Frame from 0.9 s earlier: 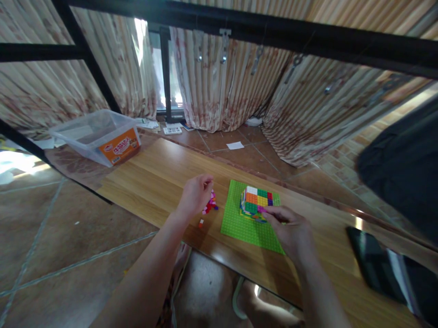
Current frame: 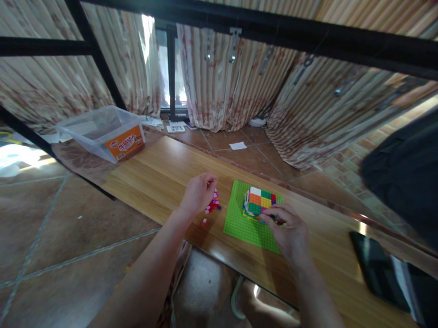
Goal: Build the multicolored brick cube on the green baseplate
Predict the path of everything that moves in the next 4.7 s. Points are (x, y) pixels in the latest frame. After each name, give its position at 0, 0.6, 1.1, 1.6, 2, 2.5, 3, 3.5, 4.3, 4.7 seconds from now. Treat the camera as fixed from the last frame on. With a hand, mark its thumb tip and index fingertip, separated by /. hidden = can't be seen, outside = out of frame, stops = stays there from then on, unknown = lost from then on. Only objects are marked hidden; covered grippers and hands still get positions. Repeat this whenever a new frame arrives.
small magenta brick: hidden hidden hidden hidden hidden (210, 205) (245, 201) (266, 210) (264, 211) (262, 210)
left hand: (214, 183)/(218, 182) (213, 184)/(217, 183) (204, 182)/(208, 181) (198, 191)/(203, 194) (198, 194)/(202, 195) (199, 194)/(203, 195) (199, 193)/(203, 195) (203, 192)/(206, 194) stops
right hand: (262, 214)/(262, 214) (262, 213)/(261, 216) (263, 205)/(260, 205) (221, 205)/(216, 205) (215, 205)/(211, 205) (213, 206)/(208, 206) (247, 203)/(244, 202) (268, 213)/(266, 213) (266, 213)/(263, 216) (266, 213)/(261, 216)

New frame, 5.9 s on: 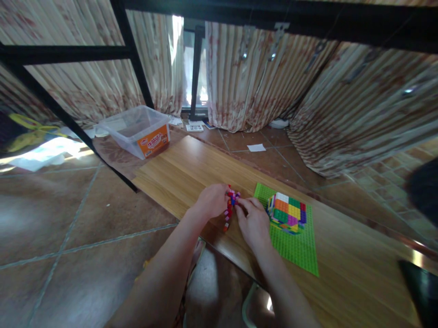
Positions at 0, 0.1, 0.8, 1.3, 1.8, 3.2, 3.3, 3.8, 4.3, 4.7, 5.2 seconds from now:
small magenta brick: (235, 200) (235, 199) (301, 209) (301, 222) (296, 221) hidden hidden hidden hidden hidden hidden
left hand: (227, 196)/(229, 197) (227, 196)/(229, 198) (225, 192)/(227, 195) (229, 193)/(229, 198) (228, 192)/(228, 197) (217, 189)/(223, 191) (218, 186)/(224, 184) (247, 194)/(250, 195) (249, 197)/(246, 210) (237, 178)/(242, 187) (236, 180)/(237, 191)
right hand: (238, 206)/(234, 201) (238, 205)/(233, 201) (300, 212)/(297, 208) (305, 227)/(299, 226) (298, 225)/(294, 226) (249, 218)/(244, 215) (246, 216)/(242, 213) (243, 212)/(238, 211) (244, 214)/(238, 213) (242, 217)/(236, 214) (244, 209)/(237, 207)

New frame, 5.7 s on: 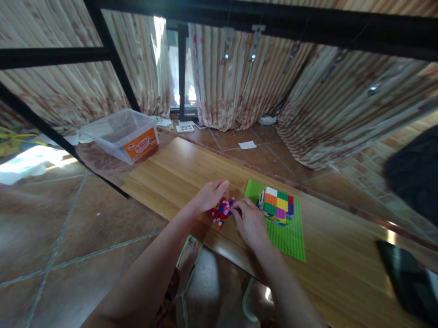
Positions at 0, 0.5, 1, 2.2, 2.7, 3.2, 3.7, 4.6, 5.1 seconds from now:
small pink brick: (232, 209) (264, 201) (288, 212) (288, 214) (288, 214) (288, 214) (288, 214) hidden hidden
small pink brick: hidden hidden hidden hidden hidden hidden (229, 210) (301, 212) (290, 213)
right hand: (234, 209)/(231, 211) (269, 207)/(261, 203) (293, 213)/(288, 211) (307, 211)/(308, 208) (247, 215)/(242, 214) (230, 216)/(221, 213) (230, 213)/(227, 213) (301, 214)/(300, 212) (292, 214)/(288, 214)

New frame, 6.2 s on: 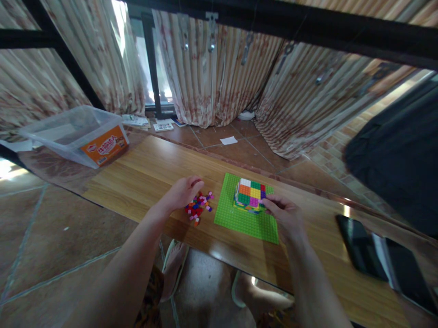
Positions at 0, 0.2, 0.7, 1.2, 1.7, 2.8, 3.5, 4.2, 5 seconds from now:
small pink brick: hidden hidden hidden (208, 210) (205, 209) (268, 201) (262, 202) (262, 202) hidden
right hand: (262, 200)/(265, 198) (261, 199)/(265, 199) (280, 193)/(278, 197) (214, 212)/(209, 212) (206, 208)/(205, 209) (269, 202)/(269, 201) (264, 202)/(266, 202) (284, 194)/(284, 199) (215, 199)/(209, 196)

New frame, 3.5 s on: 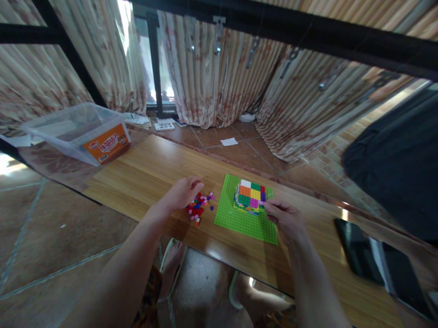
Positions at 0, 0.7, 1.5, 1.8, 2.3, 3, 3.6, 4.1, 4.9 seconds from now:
small pink brick: hidden hidden hidden hidden (206, 202) (248, 200) (260, 202) stops
right hand: (264, 204)/(266, 204) (284, 197)/(284, 202) (216, 200)/(209, 196) (214, 198)/(207, 192) (208, 200)/(207, 203) (251, 202)/(248, 198) (263, 204)/(260, 202) (260, 203)/(259, 203) (269, 201)/(269, 199)

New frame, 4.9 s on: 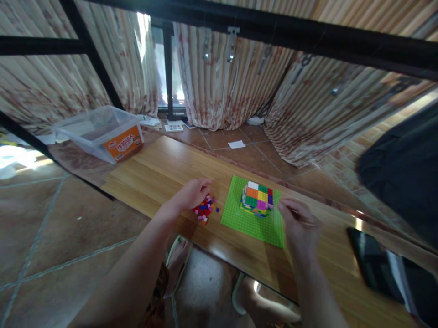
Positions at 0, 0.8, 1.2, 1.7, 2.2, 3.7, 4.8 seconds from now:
small pink brick: hidden hidden hidden (204, 218) (222, 204) (225, 202) (267, 205)
right hand: (278, 205)/(278, 203) (203, 228)/(203, 221) (211, 218)/(206, 218) (203, 219)/(202, 219) (223, 206)/(222, 203) (225, 205)/(224, 202) (269, 205)/(268, 207)

